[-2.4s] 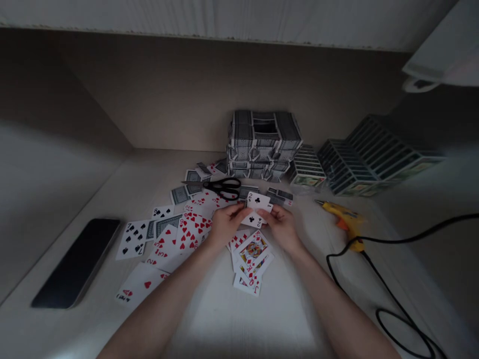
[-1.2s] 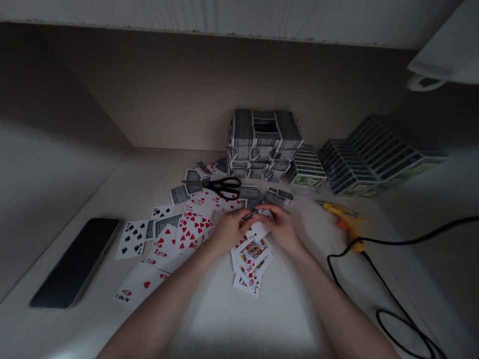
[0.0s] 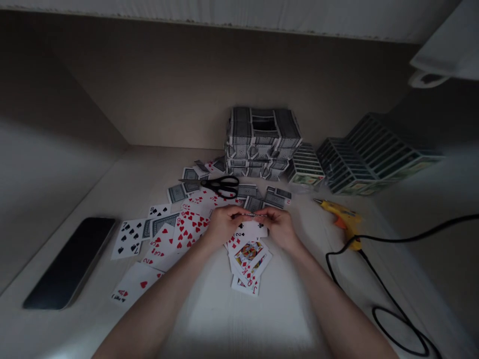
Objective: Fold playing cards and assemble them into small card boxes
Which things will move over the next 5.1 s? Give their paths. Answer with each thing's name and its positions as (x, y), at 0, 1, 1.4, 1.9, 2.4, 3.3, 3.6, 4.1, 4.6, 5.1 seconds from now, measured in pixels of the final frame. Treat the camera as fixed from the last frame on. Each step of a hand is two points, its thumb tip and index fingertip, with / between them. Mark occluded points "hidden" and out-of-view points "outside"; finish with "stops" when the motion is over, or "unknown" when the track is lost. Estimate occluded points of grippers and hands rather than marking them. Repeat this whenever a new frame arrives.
left hand: (247, 216)/(250, 215) (246, 214)/(249, 215) (247, 215)/(249, 216) (249, 213)/(247, 219) (251, 215)/(238, 227) (252, 214)/(239, 228) (249, 209)/(239, 226) (251, 214)/(236, 229) (251, 215)/(239, 229) (252, 215)/(241, 228)
right hand: (255, 218)/(254, 217) (256, 214)/(256, 219) (257, 215)/(257, 220) (255, 213)/(257, 219) (254, 216)/(261, 230) (256, 216)/(260, 230) (261, 211)/(263, 229) (255, 215)/(266, 231) (254, 213)/(262, 228) (254, 214)/(261, 227)

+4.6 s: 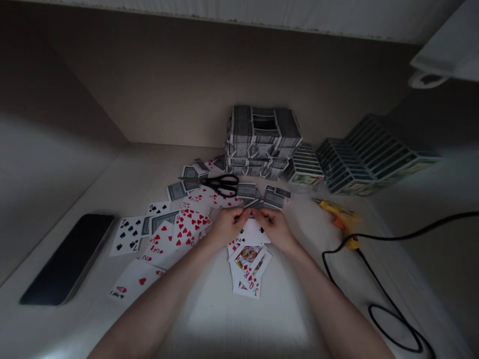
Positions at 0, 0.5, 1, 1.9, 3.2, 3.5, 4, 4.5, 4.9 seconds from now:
pair of black-suit playing cards with two of clubs: (251, 229) (252, 230) (251, 229) (254, 227) (243, 215) (247, 216) (246, 210) stops
left hand: (251, 213)/(239, 227) (251, 213)/(241, 226) (252, 215)/(242, 226) (252, 217)/(249, 225) (242, 205)/(242, 197) (246, 206)/(244, 197) (244, 205)/(241, 207) (248, 209)/(243, 206) (246, 207)/(245, 205)
right hand: (253, 212)/(261, 226) (253, 212)/(260, 225) (254, 209)/(258, 220) (254, 210)/(259, 222) (253, 211)/(251, 212) (256, 208)/(254, 208) (257, 209)/(258, 209) stops

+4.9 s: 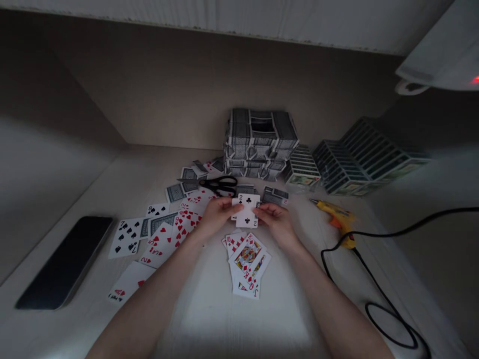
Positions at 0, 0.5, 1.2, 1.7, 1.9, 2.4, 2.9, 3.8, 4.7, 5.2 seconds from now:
left hand: (245, 207)/(244, 205) (248, 213)/(241, 210) (243, 208)/(244, 203) (244, 210)/(245, 202) (244, 210)/(246, 202) (244, 210)/(245, 203) (246, 213)/(244, 206) (242, 209)/(242, 206) (238, 209)/(241, 202) (239, 214)/(238, 216)
right hand: (255, 210)/(258, 210) (254, 211)/(257, 212) (258, 207)/(261, 208) (259, 207)/(261, 208) (259, 207)/(262, 207) (259, 207)/(261, 207) (257, 208)/(259, 209) (258, 208)/(259, 213) (254, 217)/(254, 226) (250, 223)/(253, 234)

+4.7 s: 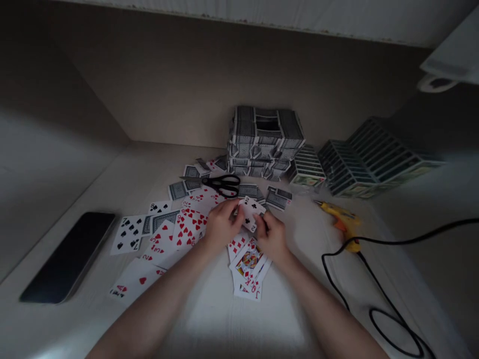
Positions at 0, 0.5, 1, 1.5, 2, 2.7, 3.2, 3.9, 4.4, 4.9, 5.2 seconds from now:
left hand: (240, 209)/(243, 203) (241, 214)/(241, 216) (239, 210)/(240, 210) (240, 203)/(243, 211) (250, 213)/(248, 222) (247, 208)/(239, 221) (248, 208)/(237, 223) (242, 205)/(239, 218) stops
right hand: (256, 218)/(256, 227) (252, 224)/(255, 235) (252, 221)/(259, 232) (256, 213)/(259, 225) (257, 213)/(260, 225) (253, 214)/(257, 227) (253, 214)/(257, 226) (251, 218)/(256, 229) (249, 218)/(248, 219) (255, 209)/(253, 215) (255, 210)/(253, 216)

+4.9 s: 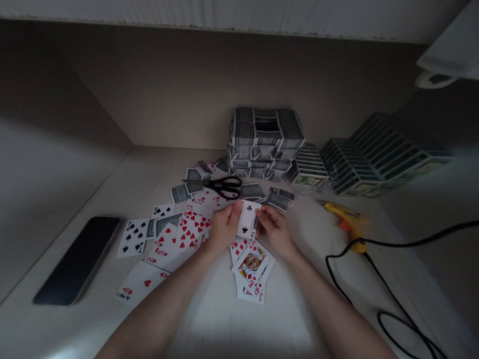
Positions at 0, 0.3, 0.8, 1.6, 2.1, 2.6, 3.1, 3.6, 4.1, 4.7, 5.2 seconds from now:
pair of black-suit playing cards with two of clubs: (248, 219) (248, 220) (254, 211) (255, 208) (254, 211) (250, 219) (249, 221) (250, 224) (249, 224) (250, 222) (248, 220)
left hand: (239, 204)/(237, 221) (242, 206)/(238, 220) (247, 211)/(249, 204) (248, 214)/(248, 201) (248, 213)/(248, 203) (243, 210)/(243, 208) (242, 210)/(242, 212) (242, 212)/(243, 214) (240, 211)/(244, 212) (247, 207)/(250, 210) (247, 211)/(249, 212)
right hand: (256, 211)/(254, 216) (256, 211)/(255, 217) (264, 205)/(261, 205) (263, 204)/(262, 203) (261, 207)/(259, 206) (258, 210)/(253, 208) (257, 210)/(253, 209) (257, 212)/(254, 211) (258, 212)/(254, 213) (260, 216)/(254, 214) (256, 214)/(256, 219)

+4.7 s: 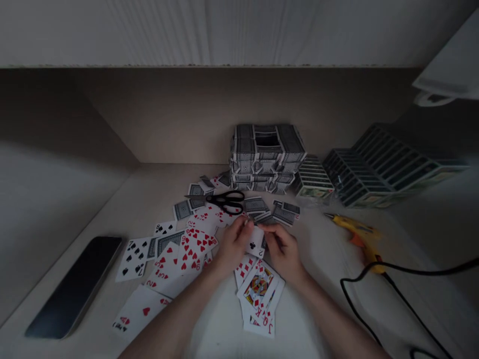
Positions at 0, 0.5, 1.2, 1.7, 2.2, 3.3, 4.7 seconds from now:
pair of black-suit playing cards with two of clubs: (255, 240) (253, 238) (252, 241) (253, 243) (252, 236) (246, 232) (250, 238)
left hand: (252, 225)/(254, 227) (251, 229)/(254, 229) (252, 227)/(253, 234) (254, 228)/(249, 242) (255, 228)/(251, 228) (246, 221)/(244, 216) (244, 227)/(247, 228)
right hand: (266, 234)/(259, 232) (261, 232)/(262, 237) (255, 236)/(259, 243) (254, 236)/(257, 243) (260, 230)/(261, 236) (254, 236)/(254, 226) (258, 232)/(262, 231)

